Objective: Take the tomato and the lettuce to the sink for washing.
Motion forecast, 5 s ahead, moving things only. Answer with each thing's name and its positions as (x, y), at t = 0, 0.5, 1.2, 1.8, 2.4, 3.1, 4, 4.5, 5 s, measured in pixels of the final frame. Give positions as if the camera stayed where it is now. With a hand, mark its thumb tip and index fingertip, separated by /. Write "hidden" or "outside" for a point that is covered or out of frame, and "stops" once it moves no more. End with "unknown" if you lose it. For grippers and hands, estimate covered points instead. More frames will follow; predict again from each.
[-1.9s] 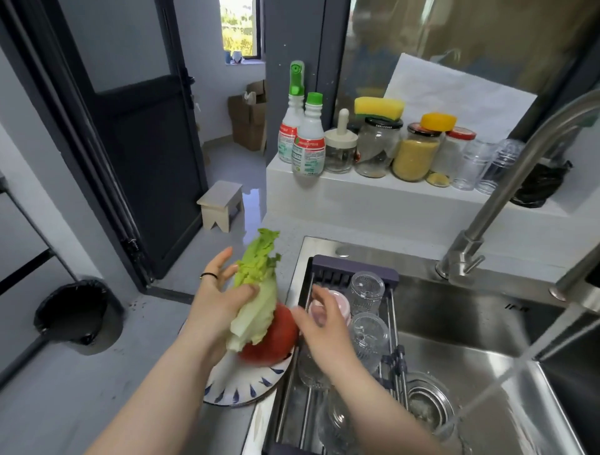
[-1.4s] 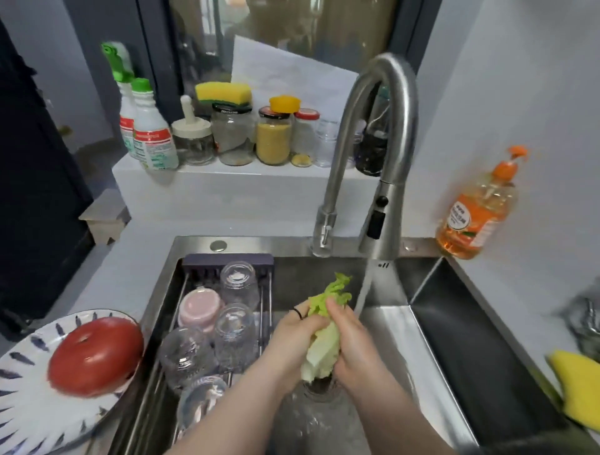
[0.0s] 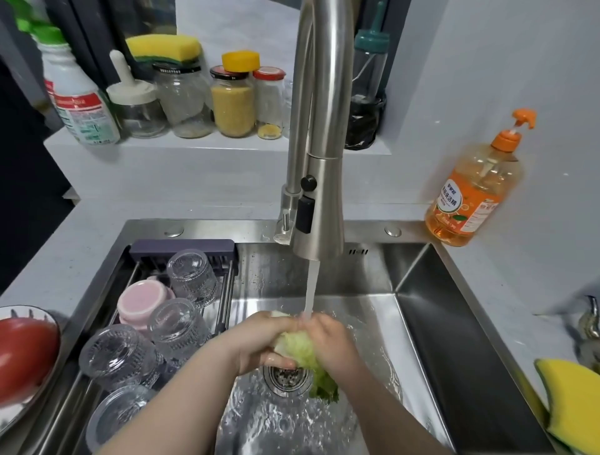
bunch of loose lettuce leaves: (306, 356) (308, 354) (292, 359) (300, 353) (294, 363) (304, 351) (291, 344) (289, 328) (277, 337)
steel faucet handle: (283, 230) (283, 230) (283, 230) (283, 230) (283, 230) (283, 230) (283, 230) (283, 230) (282, 212)
left hand: (308, 323)/(308, 330) (322, 316)/(328, 329) (295, 316)/(301, 330) (305, 316)/(307, 333) (296, 332)/(304, 335) (307, 344)/(313, 346) (293, 311)/(301, 313) (308, 326)/(301, 320) (292, 336)/(289, 325)
right hand: (300, 311)/(293, 331) (307, 325)/(301, 342) (294, 303)/(287, 308) (311, 324)/(296, 329) (276, 316)/(282, 317) (300, 315)/(297, 307) (296, 319)/(294, 315) (309, 258)/(303, 270) (287, 240)/(282, 222)

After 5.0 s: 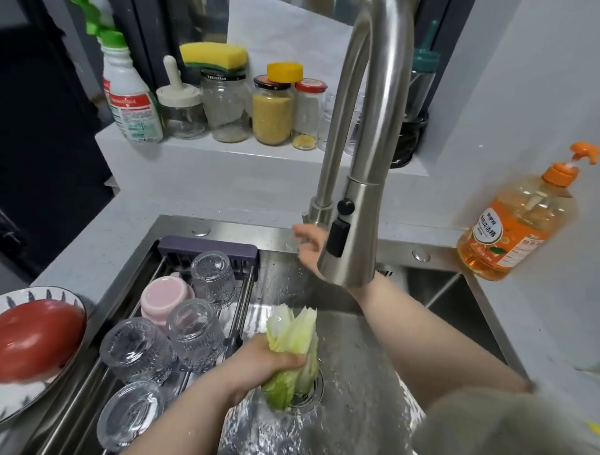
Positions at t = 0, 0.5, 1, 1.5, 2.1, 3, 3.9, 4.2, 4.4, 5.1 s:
bunch of loose lettuce leaves: (291, 355) (320, 368) (397, 324) (385, 332) (360, 399) (126, 354) outside outside outside outside
red tomato: (36, 340) (36, 340) (36, 340) (36, 340) (36, 340) (35, 340) (76, 336) (47, 341) (59, 339) outside
white plate with blue petal pattern: (28, 355) (28, 355) (28, 355) (28, 355) (28, 355) (28, 355) (49, 354) (28, 358) (41, 356) outside
steel faucet handle: (308, 225) (308, 240) (308, 240) (308, 240) (308, 240) (308, 240) (308, 240) (308, 240) (308, 240) hidden
left hand: (306, 356)/(304, 344) (335, 389)/(338, 394) (295, 378)/(297, 362) (273, 359)/(281, 355) (265, 374)/(274, 372) outside outside outside outside outside
right hand: (311, 254)/(307, 236) (295, 367)/(294, 355) (383, 284)/(384, 296) (366, 318)/(369, 327) (339, 392)/(340, 390) (117, 341)/(119, 311) outside (8, 349)/(35, 318) (50, 369)/(80, 337) outside

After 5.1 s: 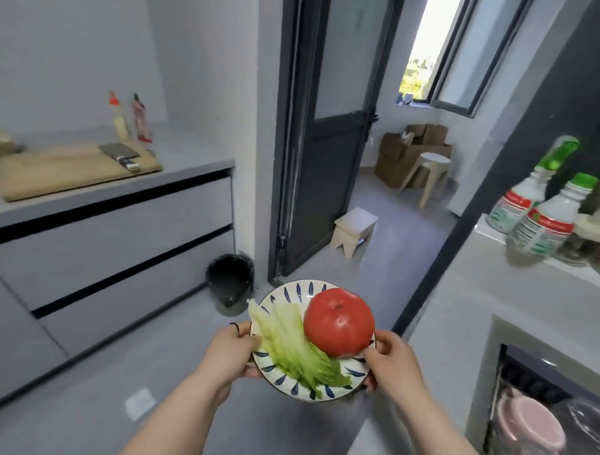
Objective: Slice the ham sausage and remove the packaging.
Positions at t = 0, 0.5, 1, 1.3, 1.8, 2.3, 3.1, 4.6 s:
bunch of loose lettuce leaves: (293, 349) (70, 249) (51, 160) (41, 138) (54, 130) (58, 136) stops
red tomato: (338, 322) (116, 230) (80, 147) (65, 127) (72, 120) (73, 126) stops
white plate with blue petal pattern: (312, 340) (100, 250) (69, 162) (53, 139) (64, 130) stops
cleaver with blue handle: (120, 155) (120, 155) (120, 155) (120, 155) (120, 155) (120, 155) (120, 155) (140, 169)
left hand: (260, 344)/(276, 336) (41, 251)/(54, 245) (29, 163)/(37, 161) (19, 139)/(25, 136) (36, 136)/(42, 134) (38, 140)/(36, 135) (32, 136)/(26, 139) outside
right hand: (367, 355)/(359, 342) (145, 252)/(138, 241) (106, 161)/(98, 154) (87, 136)/(86, 140) (93, 127)/(87, 127) (93, 133)/(92, 138) (93, 131)/(97, 132) (117, 167)/(134, 166)

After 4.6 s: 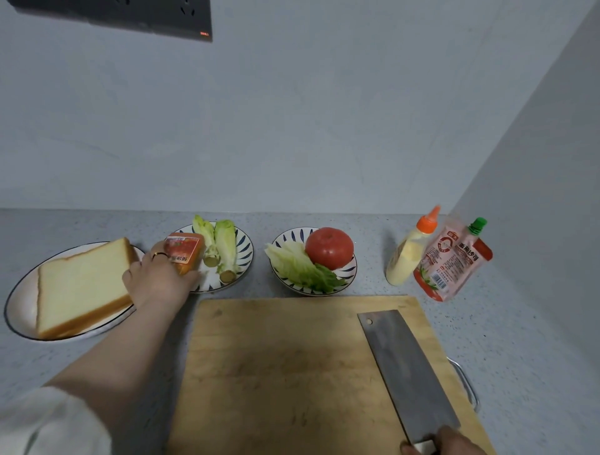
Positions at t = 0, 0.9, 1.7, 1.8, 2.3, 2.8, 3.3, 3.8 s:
ham sausage in orange packaging: (181, 255) (288, 428) (296, 414) (295, 406) (299, 401) stops
cleaver with blue handle: (410, 377) (342, 369) (329, 386) (325, 379) (338, 366) (330, 365) (327, 366) (324, 372)
left hand: (197, 270)/(162, 245) outside/(294, 398) (318, 448)/(297, 372) (317, 436)/(302, 361) (320, 417)/(297, 372) (320, 414)/(297, 368) (318, 420)/(294, 376) (320, 409)/(295, 359)
right hand: (395, 428)/(419, 409) (389, 440)/(376, 432) (370, 436)/(368, 454) (365, 427)/(362, 442) (376, 410)/(397, 445) (367, 411)/(384, 444) (360, 408)/(368, 435) (349, 413)/(355, 427)

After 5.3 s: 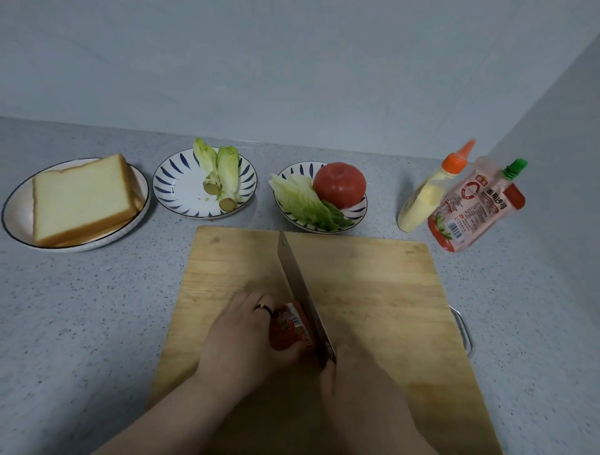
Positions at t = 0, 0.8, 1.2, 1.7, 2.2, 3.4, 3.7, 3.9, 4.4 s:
ham sausage in orange packaging: (286, 327) (285, 327) (283, 331) (273, 334) (271, 332) stops
cleaver with blue handle: (306, 298) (354, 297) (357, 281) (315, 304) (309, 306) (288, 288) (296, 307) (295, 306) (297, 314)
left hand: (307, 339)/(288, 293) (312, 336)/(290, 289) (311, 343)/(293, 283) (297, 351)/(268, 281) (290, 342)/(267, 280) (288, 339)/(271, 288) stops
right hand: (321, 343)/(320, 350) (376, 326)/(373, 354) (382, 330)/(394, 364) (343, 340)/(356, 370) (337, 345)/(344, 370) (319, 320)/(311, 305) (324, 345)/(323, 331) (328, 339)/(323, 333) (331, 348)/(335, 368)

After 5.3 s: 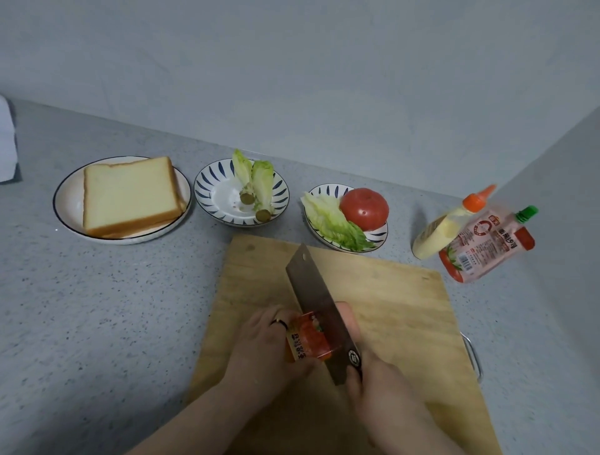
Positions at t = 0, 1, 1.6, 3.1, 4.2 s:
ham sausage in orange packaging: (307, 337) (322, 339) (326, 328) (352, 351) (292, 271)
cleaver with blue handle: (322, 314) (416, 307) (410, 314) (477, 324) (477, 324)
thick pink ham slice: hidden (345, 325) (345, 325) (405, 299) (367, 308)
left hand: (322, 346)/(305, 296) (327, 355)/(304, 289) (338, 342)/(314, 292) (341, 361)/(351, 310) (348, 279)/(358, 290)
right hand: (343, 352)/(340, 339) (431, 339)/(444, 334) (408, 350)/(419, 339) (416, 310)/(383, 269) (370, 334)/(373, 274)

